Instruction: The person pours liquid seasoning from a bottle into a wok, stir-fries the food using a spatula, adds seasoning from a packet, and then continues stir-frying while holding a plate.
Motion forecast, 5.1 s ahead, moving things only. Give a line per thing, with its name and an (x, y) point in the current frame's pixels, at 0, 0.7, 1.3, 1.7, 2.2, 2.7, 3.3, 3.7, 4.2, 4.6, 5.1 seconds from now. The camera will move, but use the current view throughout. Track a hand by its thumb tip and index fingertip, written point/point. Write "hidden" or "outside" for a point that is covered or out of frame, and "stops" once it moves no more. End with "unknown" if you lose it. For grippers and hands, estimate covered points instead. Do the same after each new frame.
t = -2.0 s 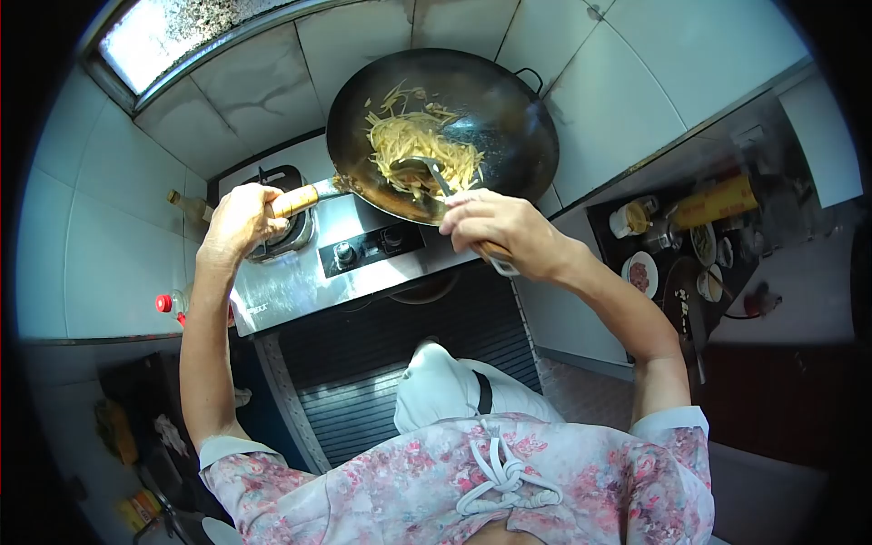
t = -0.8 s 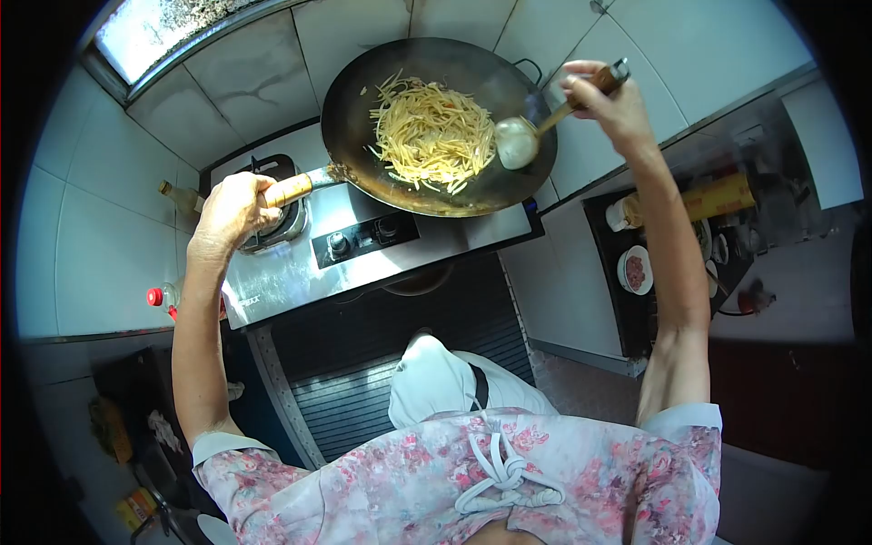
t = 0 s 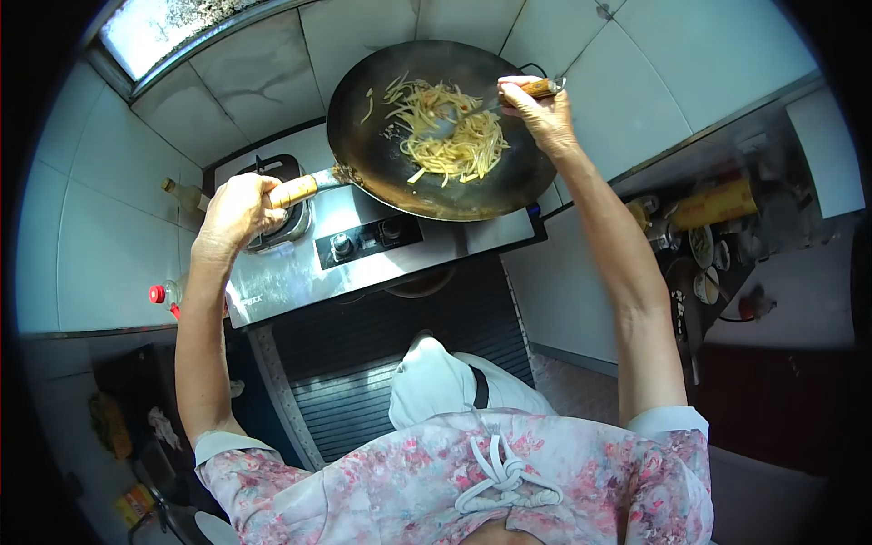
metal spatula with wooden handle: (501, 102) (526, 105) (538, 104) (516, 110) (507, 203) (497, 161) (516, 80) (440, 104) (452, 193) (505, 121) (516, 112)
right hand: (505, 86)/(504, 83) (529, 75)/(528, 74) (557, 85)/(555, 80) (535, 110)/(531, 104) (549, 254)/(541, 248) (517, 188)/(508, 184) (536, 71)/(538, 66) (448, 129)/(445, 123) (476, 229)/(463, 218) (519, 135)/(512, 131) (534, 94)/(537, 91)

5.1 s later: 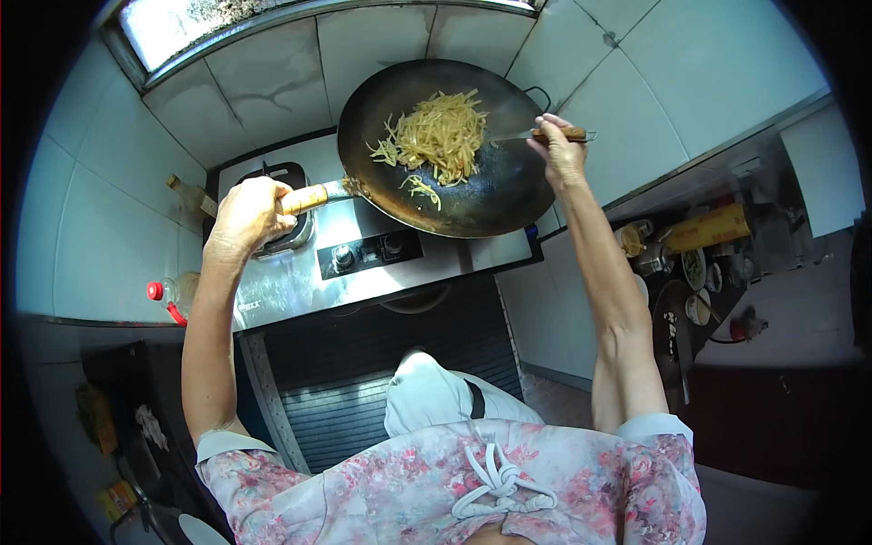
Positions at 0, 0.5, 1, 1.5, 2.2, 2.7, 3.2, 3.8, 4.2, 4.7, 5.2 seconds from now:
metal spatula with wooden handle: (522, 135) (478, 104) (541, 118) (525, 127) (519, 112) (476, 159) (476, 187) (479, 207) (481, 225) stops
left hand: (284, 225)/(287, 197) (284, 225)/(287, 196) (285, 226)/(287, 197) (284, 225)/(288, 195) (290, 224)/(290, 197) (291, 228)/(292, 200) (292, 228)/(293, 201) (285, 221)/(291, 197) (286, 220)/(296, 186) (414, 280)/(437, 257) (415, 415)/(411, 407)
right hand: (541, 118)/(543, 116) (495, 89)/(490, 82) (551, 98)/(544, 92) (542, 106)/(540, 101) (537, 105)/(536, 99) (495, 173)/(492, 170) (489, 228)/(488, 221) (494, 256)/(493, 248) (511, 272)/(506, 248) (527, 416)/(526, 404) (501, 508)/(497, 508)

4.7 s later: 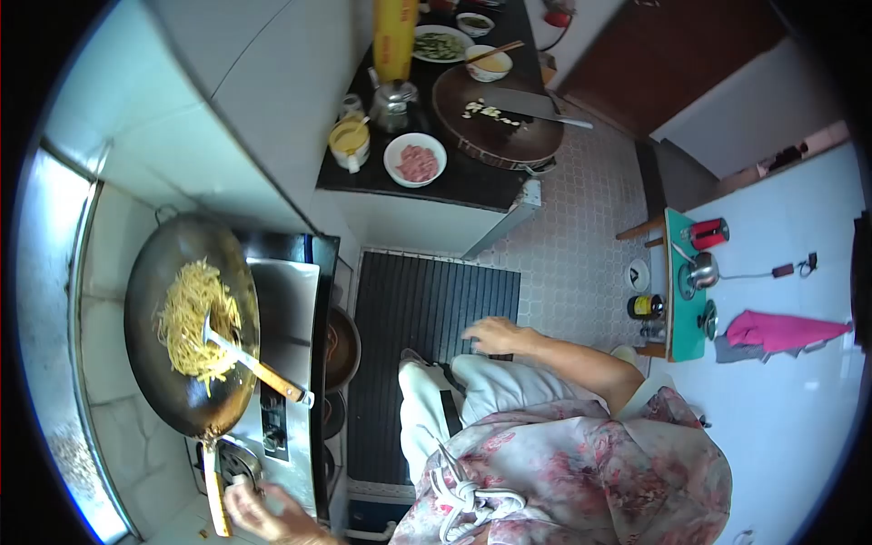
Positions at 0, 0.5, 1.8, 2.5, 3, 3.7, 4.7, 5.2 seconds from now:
left hand: (256, 488)/(236, 481) (432, 432)/(426, 428) (422, 361)/(422, 362) (482, 381)/(480, 380) (485, 387)/(484, 388) (473, 380)/(471, 378) stops
right hand: (477, 346)/(466, 338) (582, 374)/(581, 375) (572, 295)/(571, 299) (567, 248)/(561, 249) (567, 244)/(561, 245) (578, 253)/(571, 255) (575, 263)/(573, 263) (574, 262)/(572, 262)

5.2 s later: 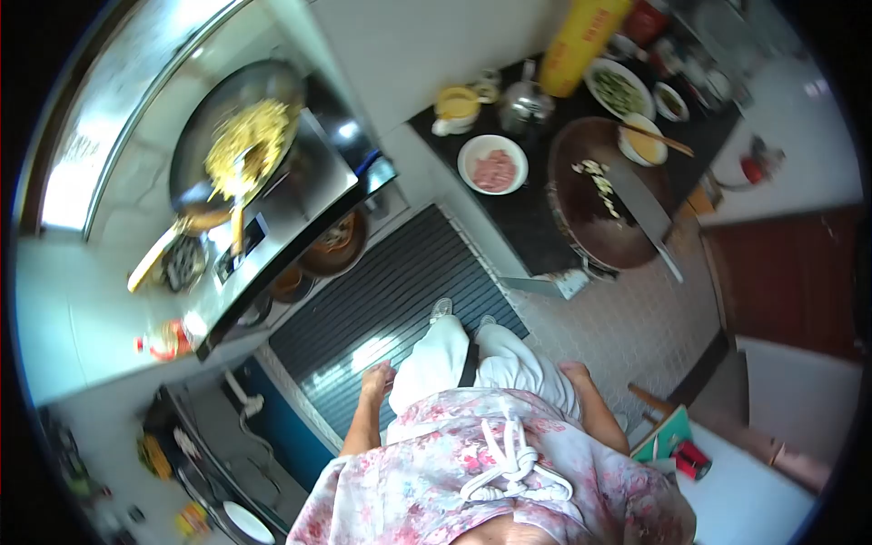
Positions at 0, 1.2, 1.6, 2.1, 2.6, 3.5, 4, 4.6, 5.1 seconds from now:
left hand: (388, 362)/(389, 362) (390, 361)/(390, 360) (390, 363)/(389, 360) (388, 363)/(386, 360) (390, 338)/(392, 340) (394, 347)/(395, 347) (389, 359)/(391, 359) (393, 360)/(395, 360) (394, 364)/(395, 357)
right hand: (558, 369)/(558, 368) (552, 373)/(552, 371) (553, 374)/(553, 373) (551, 378)/(551, 378) (542, 405)/(540, 403) (548, 394)/(546, 393) (554, 380)/(552, 377) stops

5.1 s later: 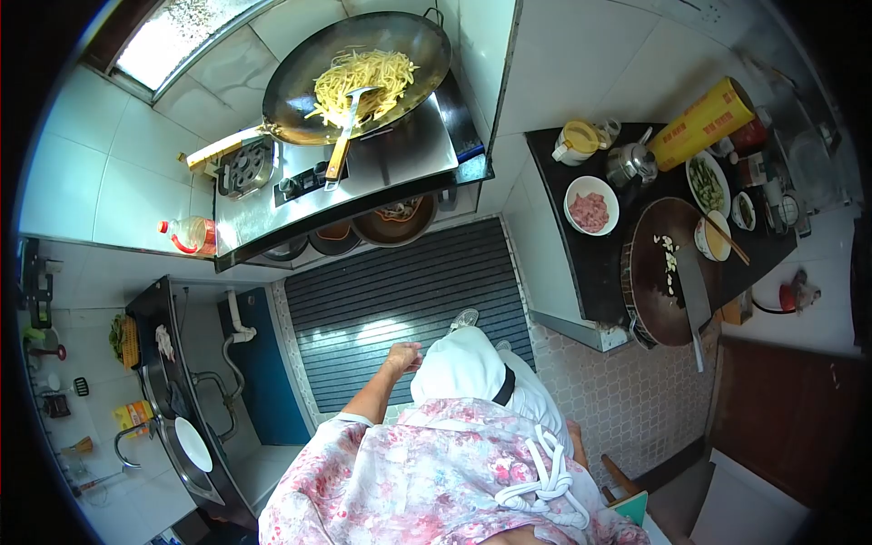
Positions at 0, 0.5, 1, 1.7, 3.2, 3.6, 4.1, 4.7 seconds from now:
metal spatula with wooden handle: (346, 132) (346, 132) (346, 132) (346, 132) (346, 132) (346, 132) (367, 54) (408, 47)
left hand: (419, 352)/(421, 345) (419, 355)/(421, 345) (418, 349)/(422, 343) (420, 345)/(422, 347) (387, 404)/(390, 401) (357, 391)/(358, 383) (372, 400)/(372, 393) (382, 381)/(383, 372)

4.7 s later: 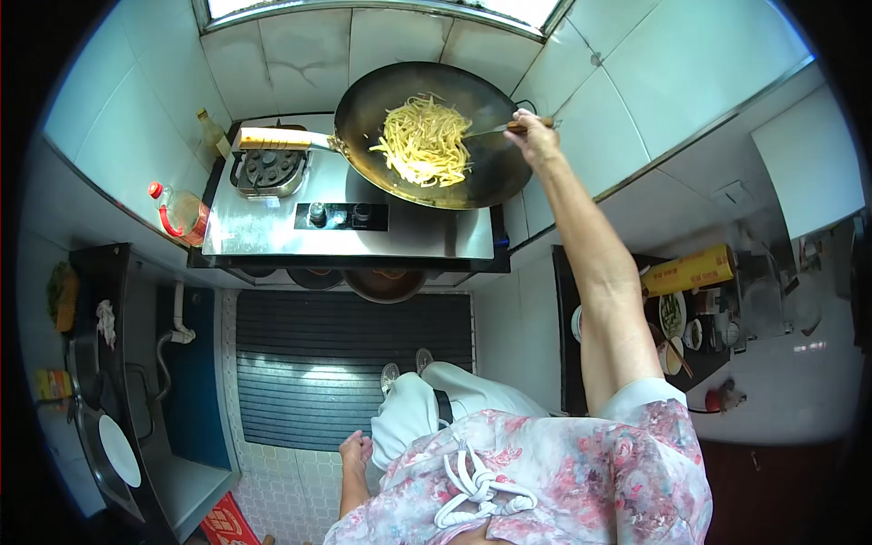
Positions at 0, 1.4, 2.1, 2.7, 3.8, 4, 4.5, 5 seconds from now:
metal spatula with wooden handle: (497, 129) (507, 119) (493, 122) (504, 108) (458, 202) (456, 168) (516, 128) (434, 95)
left hand: (360, 439)/(359, 430) (367, 457)/(365, 449) (358, 439)/(357, 431) (364, 455)/(362, 445) (367, 449)/(365, 440) (364, 441)/(363, 433) (369, 464)/(371, 462) (359, 451)/(357, 444)
right hand: (518, 114)/(518, 110) (510, 90)/(505, 86) (514, 109)/(509, 101) (527, 101)/(532, 97) (480, 224)/(472, 222) (469, 205)/(465, 198) (533, 119)/(532, 117) (435, 85)/(435, 82)

